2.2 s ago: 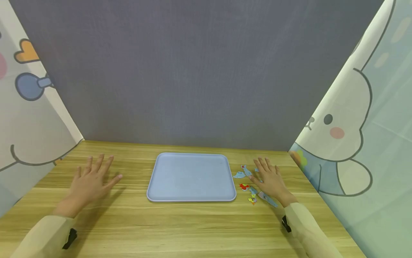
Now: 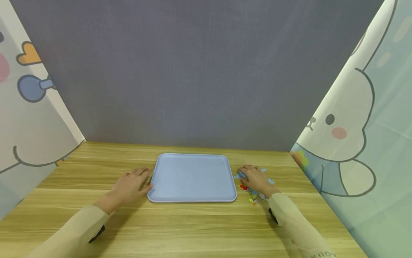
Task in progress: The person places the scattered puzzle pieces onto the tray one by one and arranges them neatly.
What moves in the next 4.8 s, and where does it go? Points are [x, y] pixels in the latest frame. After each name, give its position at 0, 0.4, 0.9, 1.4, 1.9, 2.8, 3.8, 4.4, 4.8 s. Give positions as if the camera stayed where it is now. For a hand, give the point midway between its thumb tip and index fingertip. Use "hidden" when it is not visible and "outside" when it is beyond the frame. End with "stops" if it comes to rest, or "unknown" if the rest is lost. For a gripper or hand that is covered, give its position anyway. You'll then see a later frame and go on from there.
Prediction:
light blue puzzle piece with teal mark: [240, 176] [240, 176] [240, 175] [240, 175] [241, 175] [238, 169] [221, 169] [209, 168] [201, 166]
right hand: [239, 178] [239, 179] [239, 179] [238, 179] [239, 179] [237, 172] [219, 172] [206, 170] [199, 168]

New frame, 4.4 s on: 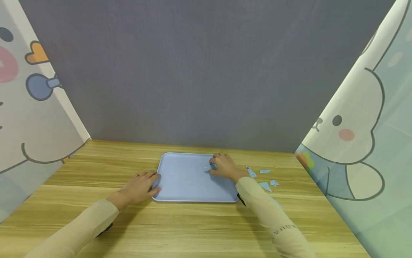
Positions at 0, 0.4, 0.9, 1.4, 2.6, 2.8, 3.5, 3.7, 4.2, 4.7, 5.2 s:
light blue puzzle piece with teal mark: [212, 168] [204, 166] [195, 165] [186, 164] [175, 162] stops
right hand: [209, 169] [202, 168] [193, 168] [183, 167] [172, 164] [171, 164] [171, 165] [171, 166] [174, 166] [182, 168] [190, 171]

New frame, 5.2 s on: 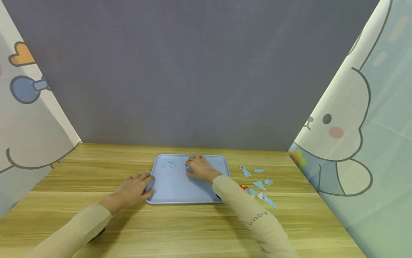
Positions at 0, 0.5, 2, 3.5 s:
right hand: [184, 173] [193, 174] [232, 175] [246, 176]

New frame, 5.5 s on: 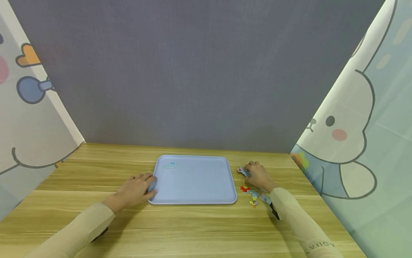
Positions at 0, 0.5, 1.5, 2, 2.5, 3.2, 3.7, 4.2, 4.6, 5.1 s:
light blue puzzle piece with red tip: [243, 171] [239, 171] [221, 173] [211, 173] [204, 172] [194, 170] [190, 167] stops
right hand: [246, 177] [243, 176] [224, 177] [212, 176] [205, 175] [193, 173] [189, 170] stops

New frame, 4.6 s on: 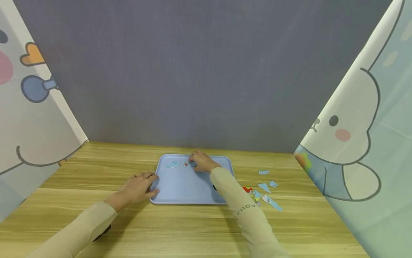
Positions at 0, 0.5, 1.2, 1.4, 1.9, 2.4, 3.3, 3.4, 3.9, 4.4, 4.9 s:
right hand: [190, 168] [190, 168] [196, 169] [198, 170] [204, 175] [213, 180] [231, 186] [234, 186] [246, 193] stops

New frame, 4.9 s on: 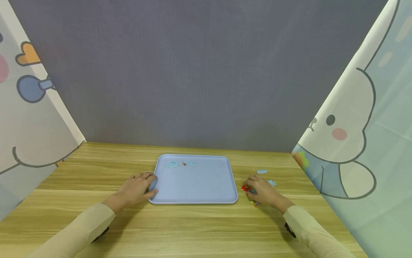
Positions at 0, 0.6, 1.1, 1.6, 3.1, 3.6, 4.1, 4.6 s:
red puzzle piece: [246, 188] [246, 188] [246, 187] [245, 184] [224, 170] [216, 169] [212, 165] [208, 164]
right hand: [246, 194] [246, 194] [246, 194] [246, 189] [223, 176] [215, 173] [210, 169] [206, 168]

